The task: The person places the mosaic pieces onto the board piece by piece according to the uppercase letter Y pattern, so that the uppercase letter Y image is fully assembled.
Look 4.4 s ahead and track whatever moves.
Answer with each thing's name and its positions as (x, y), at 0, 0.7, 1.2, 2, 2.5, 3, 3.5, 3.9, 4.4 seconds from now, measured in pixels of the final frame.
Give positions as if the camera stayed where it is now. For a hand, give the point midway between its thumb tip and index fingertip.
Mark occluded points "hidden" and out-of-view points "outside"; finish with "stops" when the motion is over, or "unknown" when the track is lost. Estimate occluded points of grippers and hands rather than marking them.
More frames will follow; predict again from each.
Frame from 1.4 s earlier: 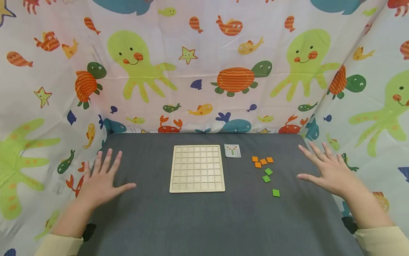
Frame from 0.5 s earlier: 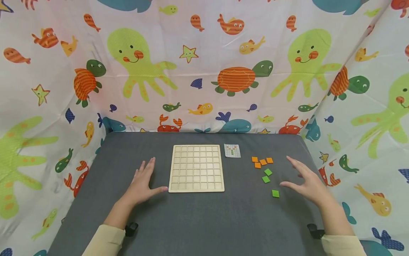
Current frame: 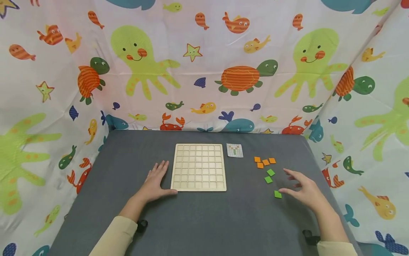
green square mosaic tile: (278, 194) (278, 194) (278, 194) (278, 192) (275, 186) (269, 182) (261, 180) (254, 179) (246, 177)
right hand: (281, 180) (278, 190) (275, 193) (276, 193) (273, 186) (268, 182) (261, 180) (254, 179) (247, 177)

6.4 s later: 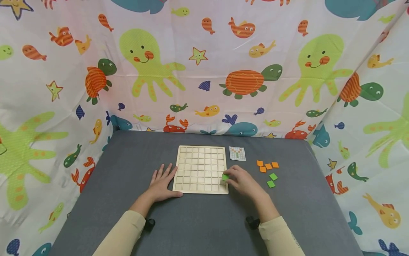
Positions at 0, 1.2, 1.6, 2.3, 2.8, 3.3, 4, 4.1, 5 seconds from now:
green square mosaic tile: (225, 177) (208, 176) (204, 177) (202, 179) stops
right hand: (225, 177) (209, 176) (204, 177) (202, 179) (202, 180) (201, 179) (205, 175) (208, 174) (230, 173)

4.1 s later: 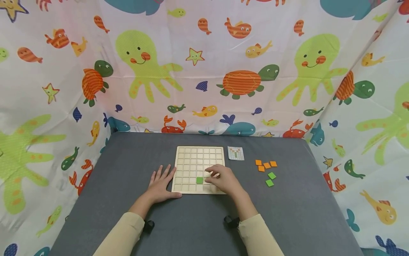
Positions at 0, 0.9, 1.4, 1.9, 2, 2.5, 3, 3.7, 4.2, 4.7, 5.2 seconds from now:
right hand: (207, 175) (228, 173) (241, 172) (254, 173) (257, 173) (271, 175) (275, 174) (272, 175) (271, 177) (274, 174) (270, 171)

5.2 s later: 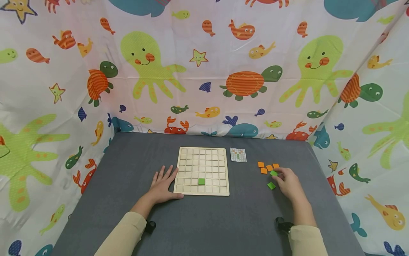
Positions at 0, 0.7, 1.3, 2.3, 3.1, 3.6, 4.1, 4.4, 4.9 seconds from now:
green square mosaic tile: (273, 174) (261, 173) (248, 171) (232, 169) (222, 170) (218, 169) (212, 170) (208, 171) (203, 172)
right hand: (273, 173) (261, 172) (248, 171) (232, 170) (222, 170) (218, 170) (212, 170) (208, 171) (203, 172)

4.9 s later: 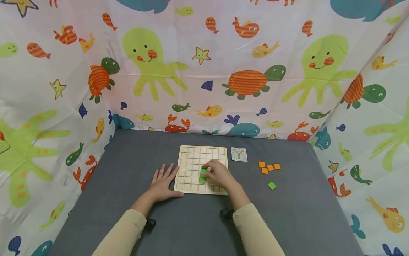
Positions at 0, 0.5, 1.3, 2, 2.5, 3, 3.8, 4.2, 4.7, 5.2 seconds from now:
right hand: (204, 171) (203, 172) (202, 171) (211, 165) (223, 166) (236, 168) (251, 172) (259, 175) (268, 178) (273, 184)

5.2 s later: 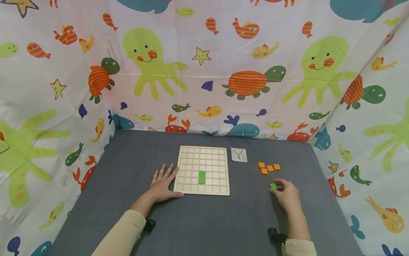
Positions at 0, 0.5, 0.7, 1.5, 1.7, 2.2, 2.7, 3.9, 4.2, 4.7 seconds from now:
green square mosaic tile: (273, 186) (274, 186) (273, 186) (258, 175) (251, 173) (239, 168) (229, 165) (209, 164) (206, 164) (204, 166)
right hand: (273, 184) (275, 187) (274, 187) (258, 175) (253, 172) (240, 168) (230, 166) (210, 164) (207, 163) (204, 166)

